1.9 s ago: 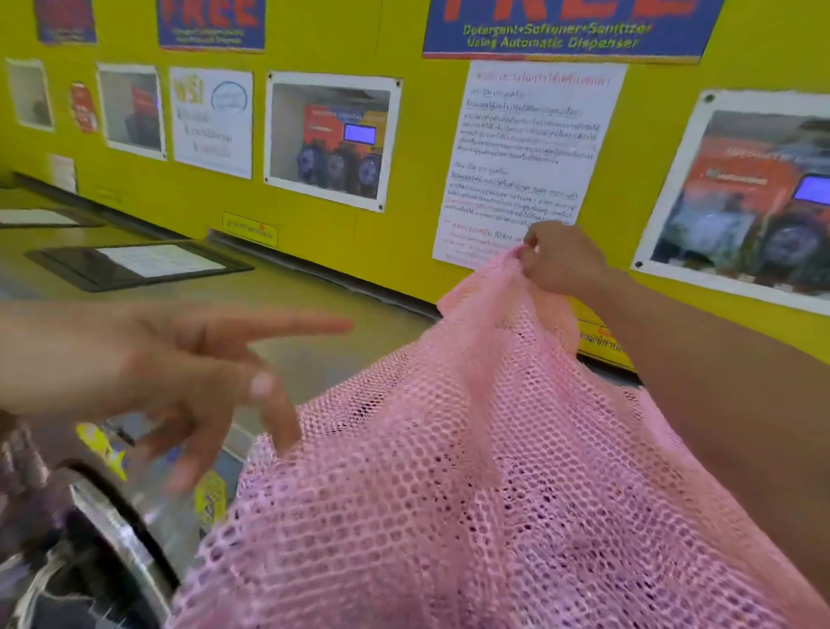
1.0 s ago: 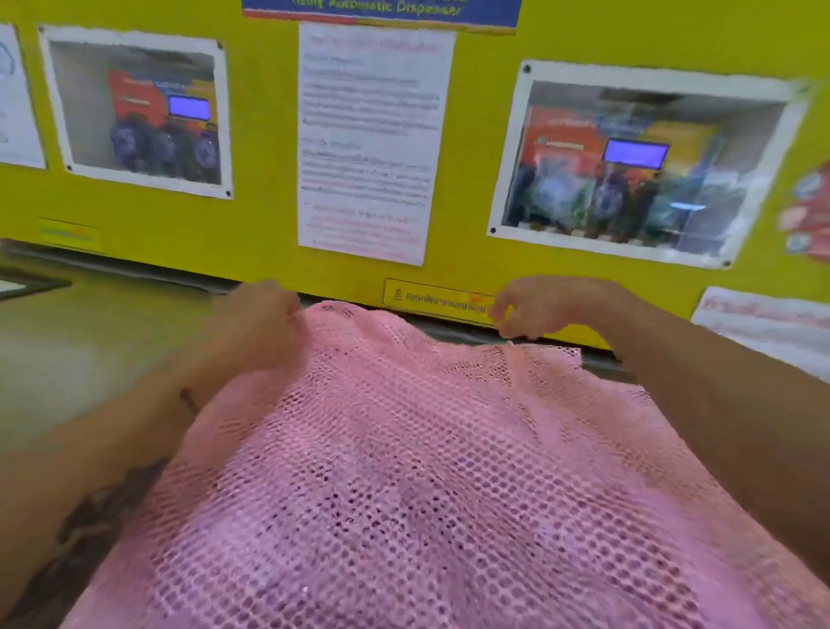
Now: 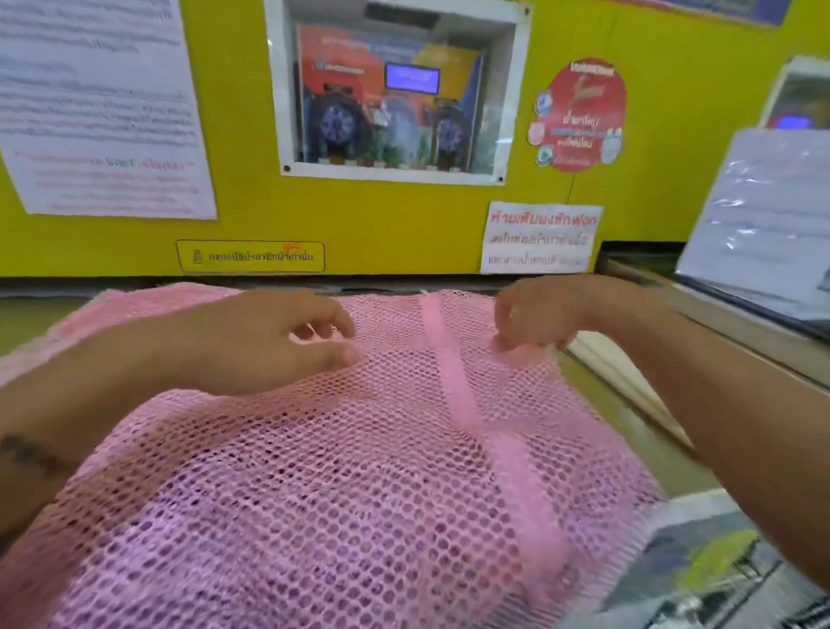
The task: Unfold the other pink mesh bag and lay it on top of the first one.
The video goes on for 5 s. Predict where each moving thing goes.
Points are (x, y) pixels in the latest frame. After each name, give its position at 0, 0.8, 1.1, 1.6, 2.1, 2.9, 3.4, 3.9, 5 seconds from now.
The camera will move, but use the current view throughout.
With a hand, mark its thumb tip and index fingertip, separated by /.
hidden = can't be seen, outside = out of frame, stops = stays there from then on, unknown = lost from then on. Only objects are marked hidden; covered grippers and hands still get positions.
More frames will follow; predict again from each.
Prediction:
pink mesh laundry bags: (311, 454) (296, 470) (327, 468) (327, 468) (358, 468) (364, 443) (314, 468) (256, 465) (105, 490)
left hand: (362, 344)/(362, 341) (401, 377)/(413, 349) (423, 428)/(427, 383) (532, 533)/(535, 446) (534, 515)/(538, 438) (698, 475)/(640, 434) (608, 442)/(593, 349) (511, 413)/(552, 317) (94, 401)/(79, 376)
right hand: (499, 341)/(512, 336) (585, 539)/(568, 453) (697, 549)/(635, 469) (688, 527)/(653, 443) outside/(677, 541) (585, 313)/(540, 309) (523, 337)/(467, 306) (449, 260)/(407, 224) (209, 322)/(195, 290)

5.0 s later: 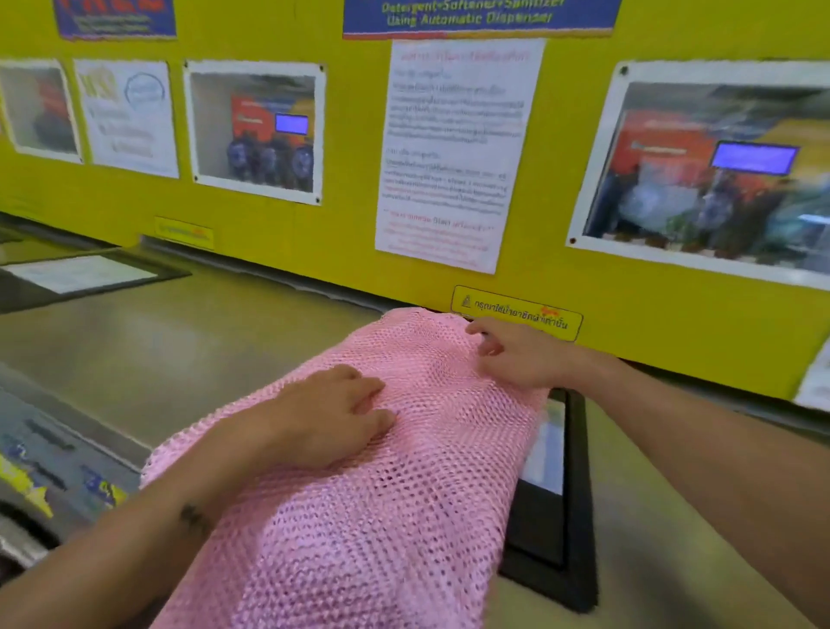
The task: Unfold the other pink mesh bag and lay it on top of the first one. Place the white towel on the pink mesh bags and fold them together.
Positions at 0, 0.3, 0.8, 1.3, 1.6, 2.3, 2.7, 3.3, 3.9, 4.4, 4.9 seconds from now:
pink mesh laundry bags: (370, 473) (378, 488) (521, 412) (521, 412) (521, 412) (521, 412) (521, 412) (521, 412) (521, 412) (356, 489) (407, 357)
white towel with shirt print: outside outside outside outside outside (782, 476) (414, 479) (384, 532) (381, 512) (390, 506) (496, 244)
left hand: (401, 410)/(384, 379) (539, 363)/(539, 339) outside outside outside (462, 333)/(460, 272) (199, 463)/(190, 394) (158, 547)/(210, 467) outside/(234, 536) (253, 602)/(233, 507) (336, 309)/(365, 208)
right hand: (474, 366)/(467, 333) (687, 399)/(655, 369) outside outside outside (682, 278)/(640, 234) (469, 309)/(448, 304) (408, 409)/(387, 389) outside/(254, 623) outside/(300, 583) (505, 306)/(512, 230)

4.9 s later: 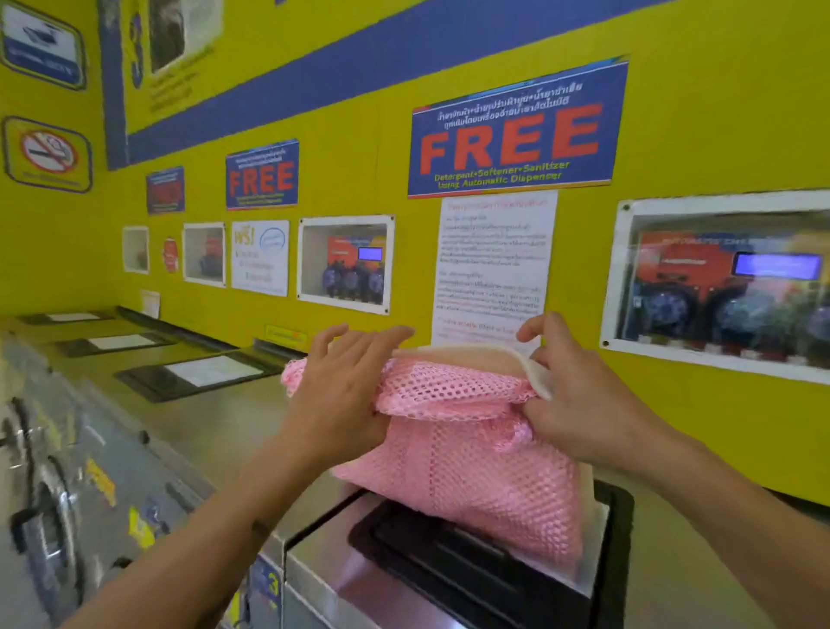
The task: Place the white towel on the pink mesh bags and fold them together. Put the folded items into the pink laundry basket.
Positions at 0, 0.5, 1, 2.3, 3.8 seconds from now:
pink mesh laundry bags: (447, 447) (489, 463) (470, 480) (389, 481) outside
white towel with shirt print: (480, 367) (593, 502) (561, 532) (384, 626) outside
left hand: (386, 406)/(408, 332) (456, 404)/(454, 365) (443, 477)/(435, 430) (303, 478)/(317, 416) outside
right hand: (516, 406)/(516, 347) (558, 399)/(554, 371) (513, 460)/(515, 453) (436, 476)/(401, 401) outside

